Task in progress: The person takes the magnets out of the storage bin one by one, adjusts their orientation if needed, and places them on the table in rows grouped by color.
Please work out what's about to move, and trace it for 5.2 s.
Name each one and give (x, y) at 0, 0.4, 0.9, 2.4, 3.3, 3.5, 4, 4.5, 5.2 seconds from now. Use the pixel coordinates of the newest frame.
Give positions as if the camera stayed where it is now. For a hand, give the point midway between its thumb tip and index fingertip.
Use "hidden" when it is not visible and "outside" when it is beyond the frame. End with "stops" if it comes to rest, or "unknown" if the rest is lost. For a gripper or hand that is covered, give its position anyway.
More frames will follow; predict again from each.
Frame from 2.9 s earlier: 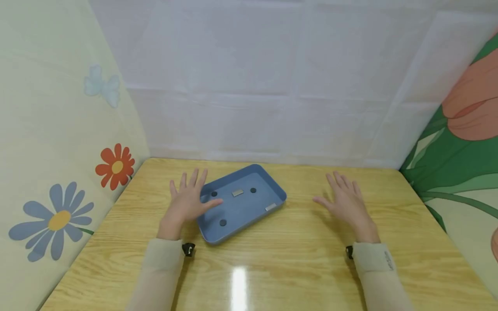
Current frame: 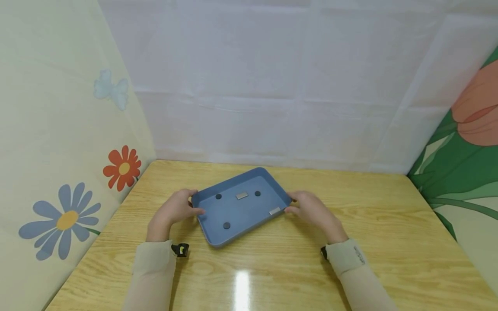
right hand: (277, 203) (277, 203) (278, 210) (277, 206) (276, 224) (275, 225) (275, 222) (268, 210) (262, 217)

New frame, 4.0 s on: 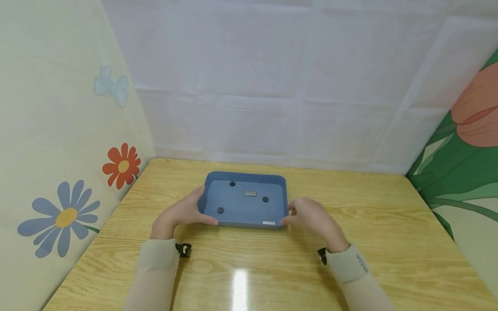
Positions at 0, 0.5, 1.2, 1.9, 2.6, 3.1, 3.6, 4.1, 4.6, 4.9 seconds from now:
silver rectangular magnet: (268, 223) (268, 223) (268, 223) (268, 220) (267, 217) (266, 218) (265, 214) (264, 208) (264, 203) (267, 200)
right hand: (276, 221) (269, 209) (263, 216) (260, 222) (260, 222) (261, 222) (260, 220) (258, 213) (260, 206) (262, 203)

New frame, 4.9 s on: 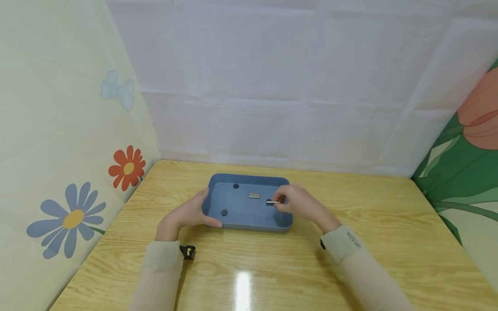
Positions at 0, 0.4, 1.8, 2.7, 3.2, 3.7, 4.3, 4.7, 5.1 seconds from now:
silver rectangular magnet: (272, 203) (279, 200) (308, 193) (308, 198) stops
right hand: (265, 206) (273, 202) (302, 195) (303, 199) (301, 202) (301, 202) (300, 200) (300, 199) (301, 191)

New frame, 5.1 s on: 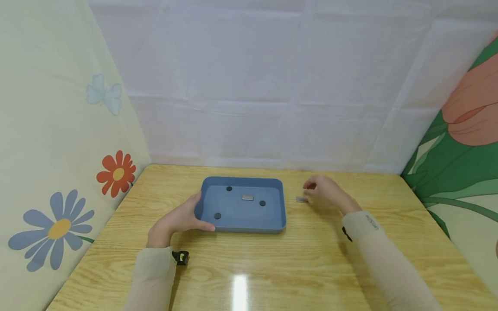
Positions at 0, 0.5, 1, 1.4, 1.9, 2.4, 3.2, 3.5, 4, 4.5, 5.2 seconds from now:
silver rectangular magnet: (247, 198) (247, 198) (247, 198) (247, 198) (247, 198) (247, 198) (247, 198) (246, 199) (248, 191) (251, 188) (279, 185)
right hand: (295, 191) (293, 185) (279, 184) (266, 185) (250, 190) (241, 197) (240, 201) (240, 201) (241, 193) (245, 191) (273, 189)

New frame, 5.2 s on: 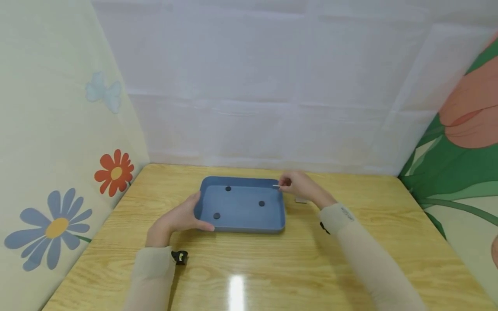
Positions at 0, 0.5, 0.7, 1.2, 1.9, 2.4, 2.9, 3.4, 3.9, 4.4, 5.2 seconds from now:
silver rectangular magnet: (278, 186) (303, 193) (314, 194) (327, 196) (335, 200) stops
right hand: (271, 190) (296, 194) (307, 196) (319, 198) (327, 202) (327, 204) (326, 203) (326, 204) (322, 198) (311, 193) (278, 188)

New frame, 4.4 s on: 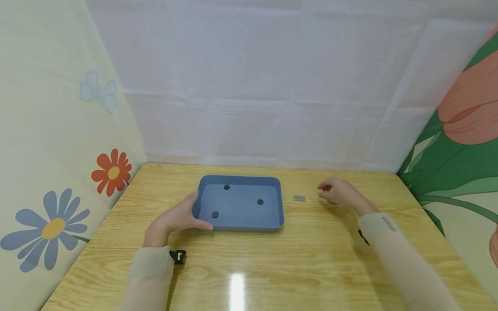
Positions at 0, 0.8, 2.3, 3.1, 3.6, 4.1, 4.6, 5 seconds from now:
black round magnet: (261, 201) (261, 201) (260, 202) (257, 194) (262, 194) (283, 195) (302, 197) (301, 200)
right hand: (309, 191) (276, 187) (251, 203) (249, 196) (253, 196) (275, 197) (294, 199) (294, 203)

